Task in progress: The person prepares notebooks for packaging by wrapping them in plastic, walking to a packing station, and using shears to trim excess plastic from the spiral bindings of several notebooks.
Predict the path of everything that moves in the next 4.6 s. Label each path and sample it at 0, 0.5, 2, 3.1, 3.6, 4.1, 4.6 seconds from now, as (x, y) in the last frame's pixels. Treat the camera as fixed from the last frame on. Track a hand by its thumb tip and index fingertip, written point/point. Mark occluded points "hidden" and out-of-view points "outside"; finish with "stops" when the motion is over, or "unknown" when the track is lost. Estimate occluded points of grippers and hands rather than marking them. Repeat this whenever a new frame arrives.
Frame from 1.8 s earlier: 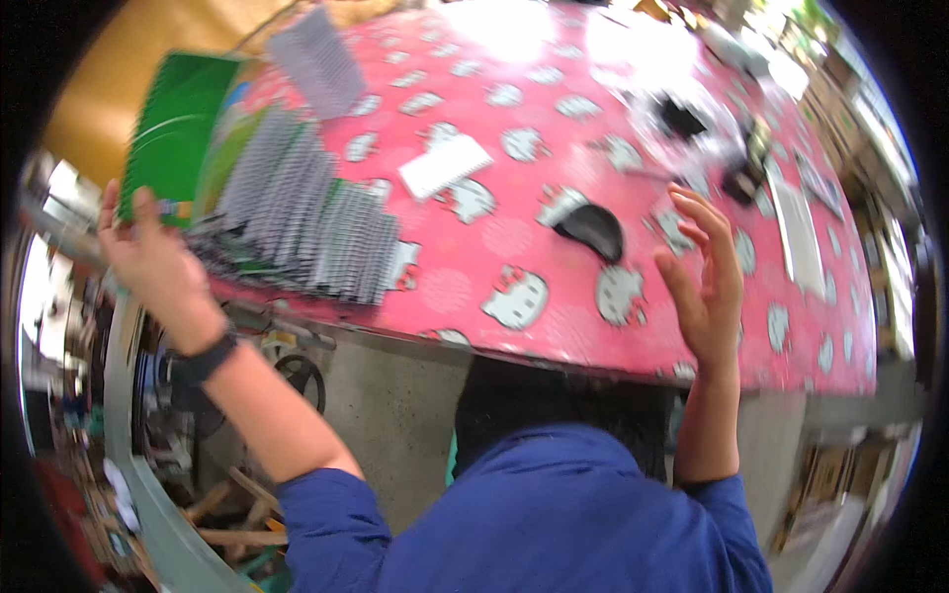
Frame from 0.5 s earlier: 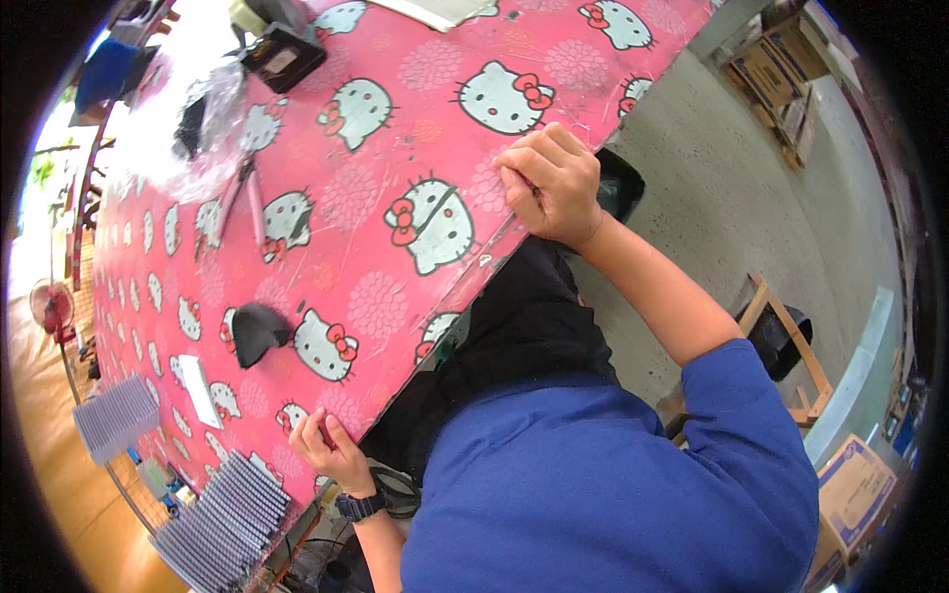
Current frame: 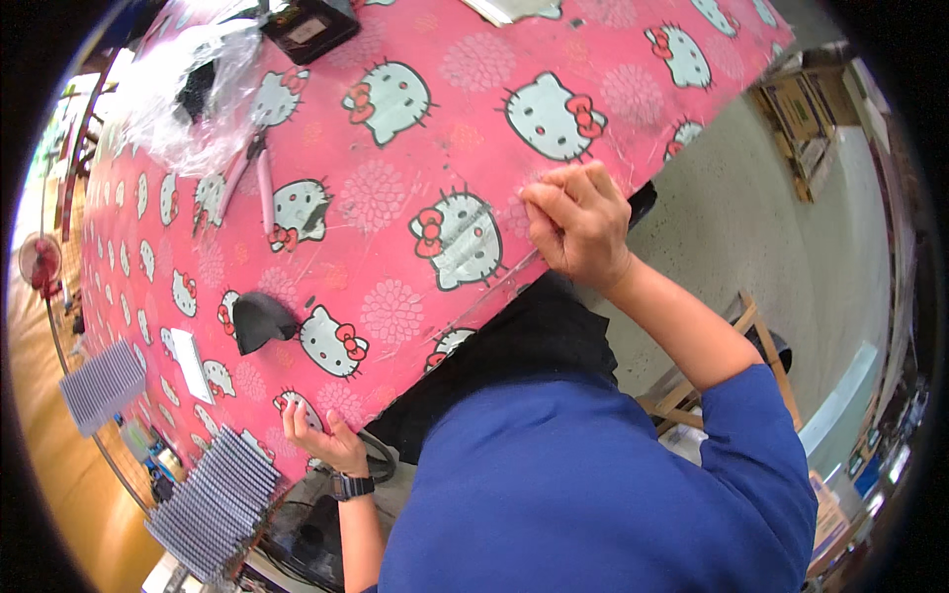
black spiral binding coil: hidden hidden hidden hidden hidden (533, 276) (645, 378)
left hand: (326, 411)/(297, 405) (330, 408)/(304, 393) (337, 398)/(306, 386) unknown
right hand: (536, 207)/(531, 200) (531, 221)/(518, 205) (530, 205)/(518, 189) (506, 209)/(513, 200) (508, 208)/(509, 202) (537, 274)/(534, 273) (661, 380)/(628, 391)

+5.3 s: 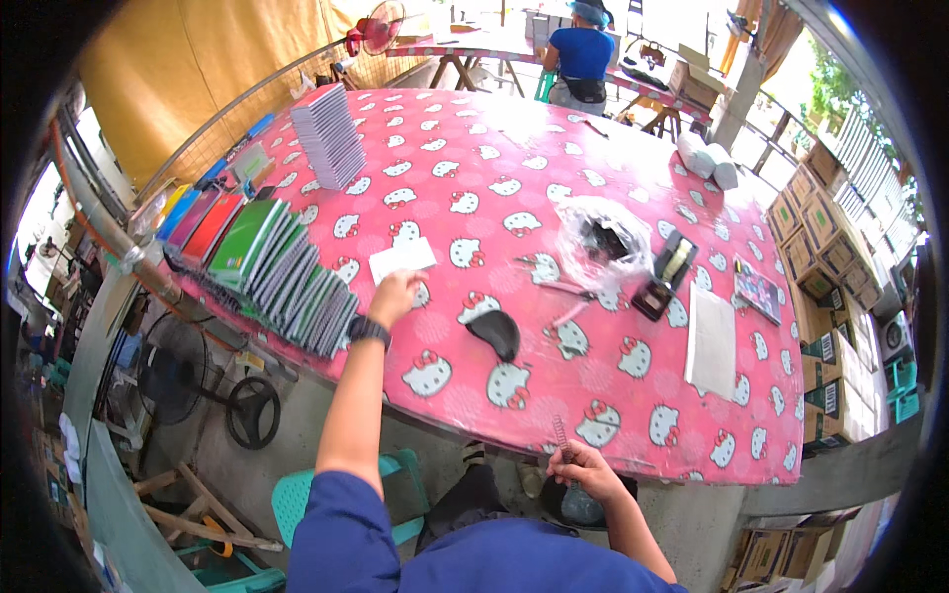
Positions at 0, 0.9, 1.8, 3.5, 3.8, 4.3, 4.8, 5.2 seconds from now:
small unbound notepad with green front cover: (402, 259) (414, 275) (441, 342) outside outside outside hidden outside
black spiral binding coil: (562, 440) (472, 352) (481, 361) outside outside outside outside outside
left hand: (426, 291)/(428, 283) (419, 289)/(397, 259) (399, 350)/(395, 324) outside outside outside outside outside
right hand: (558, 469)/(555, 463) (467, 362)/(466, 358) (472, 364)/(469, 348) outside outside outside outside outside

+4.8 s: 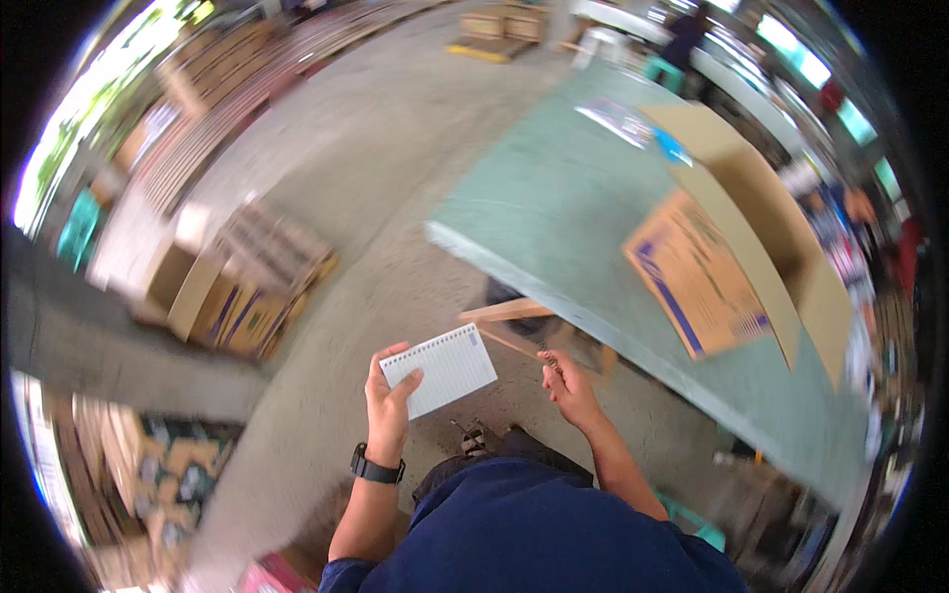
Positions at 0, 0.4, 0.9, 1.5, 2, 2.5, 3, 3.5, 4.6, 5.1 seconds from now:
small unbound notepad with green front cover: (440, 371) (383, 395) (317, 434) (249, 321) (316, 141) (419, 51) (505, 22) (587, 23) (752, 90) (799, 134)
black spiral binding coil: (549, 362) (421, 326) (291, 410) (291, 264) (332, 133) (436, 51) (521, 28) (599, 30) hidden hidden
left hand: (418, 376)/(406, 351) (374, 400)/(350, 382) (299, 433)/(295, 433) (228, 318)/(229, 319) (313, 135)/(311, 135) (416, 48)/(417, 48) (504, 17)/(504, 19) (590, 15)/(597, 24) (746, 84)/(746, 85) (796, 131)/(796, 131)
right hand: (544, 372)/(542, 358) (407, 318)/(383, 306) (296, 426)/(297, 420) (276, 278)/(282, 278) (323, 134)/(329, 136) (426, 50)/(430, 54) (511, 24)/(515, 29) (593, 27)/(592, 31) (714, 160)/(710, 162) (774, 202)/(775, 203)

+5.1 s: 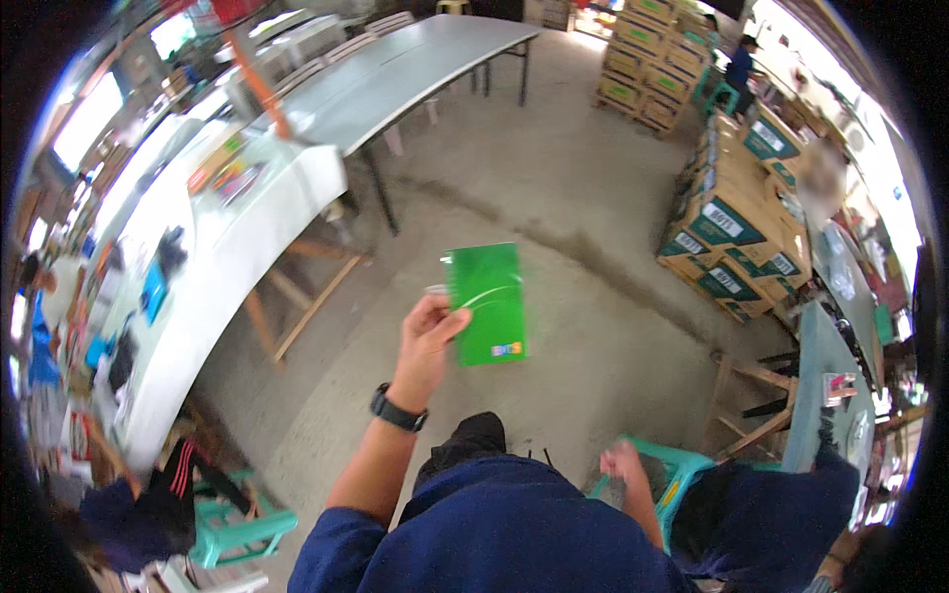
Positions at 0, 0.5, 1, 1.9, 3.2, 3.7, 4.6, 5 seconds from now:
small unbound notepad with green front cover: (486, 304) (636, 152) (662, 100) (705, 75) (736, 67) (732, 60) (706, 42) (706, 43)
black spiral binding coil: hidden hidden hidden (716, 129) hidden hidden (699, 53) hidden
left hand: (463, 315)/(461, 309) (625, 146)/(627, 146) (651, 94)/(652, 96) (701, 69)/(704, 70) (731, 64)/(734, 65) (726, 58)/(729, 57) (702, 39)/(703, 41) (701, 37)/(702, 39)
right hand: (604, 447)/(605, 447) (643, 312)/(643, 309) (672, 204)/(673, 207) (716, 127)/(718, 129) (765, 138)/(766, 137) (755, 120)/(756, 121) (698, 51)/(697, 52) (655, 37)/(658, 35)

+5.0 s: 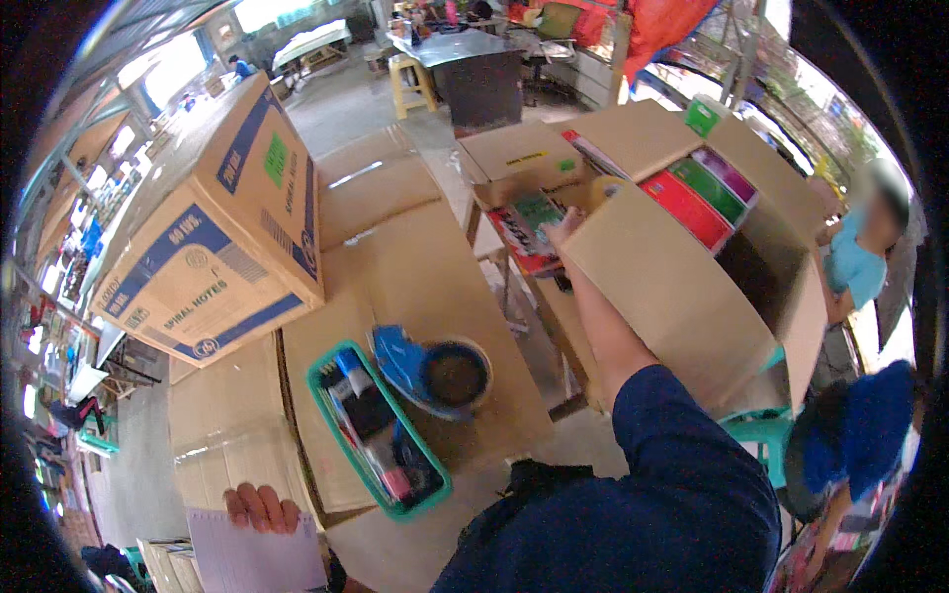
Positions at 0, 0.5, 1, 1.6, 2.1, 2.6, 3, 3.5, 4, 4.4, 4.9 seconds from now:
small unbound notepad with green front cover: (255, 553) (250, 492) (298, 450) (265, 467) (265, 467) (265, 467) (265, 467) (265, 467) (265, 467) (279, 465) (242, 512)
black spiral binding coil: hidden hidden hidden hidden (327, 255) (383, 271) (408, 203) (542, 175) (585, 162) (670, 243) (370, 521)
clear plastic bag of notebook covers: (537, 216) (541, 217) (476, 205) (269, 359) (236, 331) (256, 312) (310, 273) (372, 241) (386, 278) (376, 281) (376, 281)
green back cover with barcode: hidden (536, 213) (464, 215) (277, 357) (247, 328) (268, 306) (317, 265) (459, 201) (485, 177) (534, 257) (291, 486)
left hand: (224, 509)/(245, 522) (226, 463)/(241, 458) (288, 435)/(285, 420) (235, 370)/(225, 315) (220, 350)/(212, 315) (237, 326)/(231, 293) (247, 284)/(268, 255) (315, 239)/(345, 227) (329, 284)/(324, 283) (291, 461)/(277, 414) (285, 484)/(279, 453)
right hand: (539, 229)/(568, 215) (532, 237)/(561, 217) (503, 204)/(492, 213) (251, 294)/(275, 297) (291, 283)/(305, 273) (311, 263)/(325, 245) (363, 230)/(386, 220) (510, 175)/(519, 176) (548, 157)/(556, 157) (622, 243)/(627, 231) (329, 503)/(340, 493)

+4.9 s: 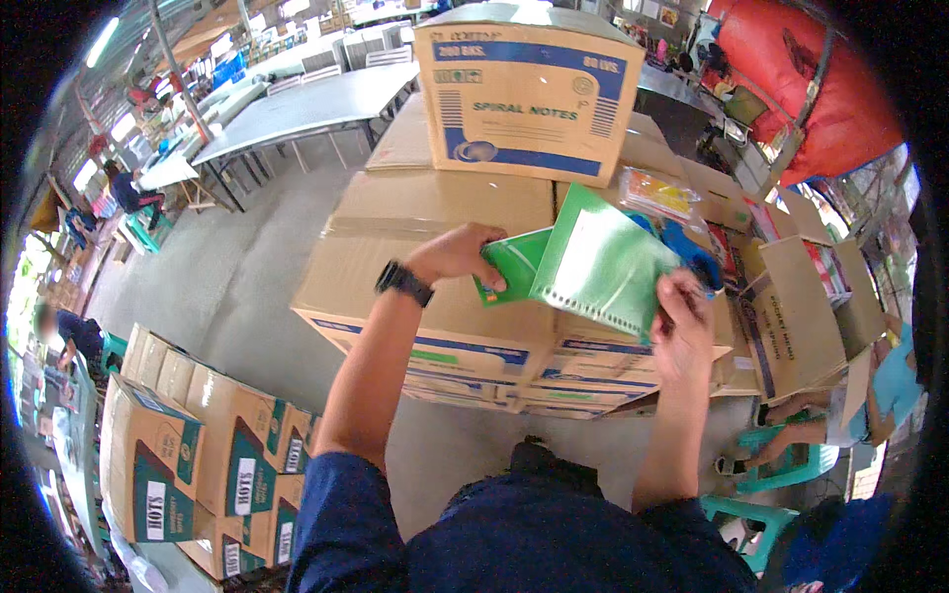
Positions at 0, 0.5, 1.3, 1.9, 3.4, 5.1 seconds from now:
small unbound notepad with green front cover: (515, 267) (156, 287) (140, 203) (171, 177) (102, 225) (61, 280)
black spiral binding coil: (691, 305) (257, 179) (188, 156) hidden (115, 224) (66, 275)
green back cover with barcode: (605, 264) (214, 233) (165, 170) (183, 183) hidden (64, 285)
left hand: (492, 296)/(500, 267) (202, 286)/(193, 283) (172, 224)/(167, 221) (180, 200)/(176, 197) (102, 238)/(103, 238) (66, 283)/(65, 281)
right hand: (660, 282)/(666, 281) (224, 180)/(234, 178) (173, 161)/(178, 155) (190, 176)/(188, 164) (113, 229)/(114, 225) (66, 277)/(65, 276)

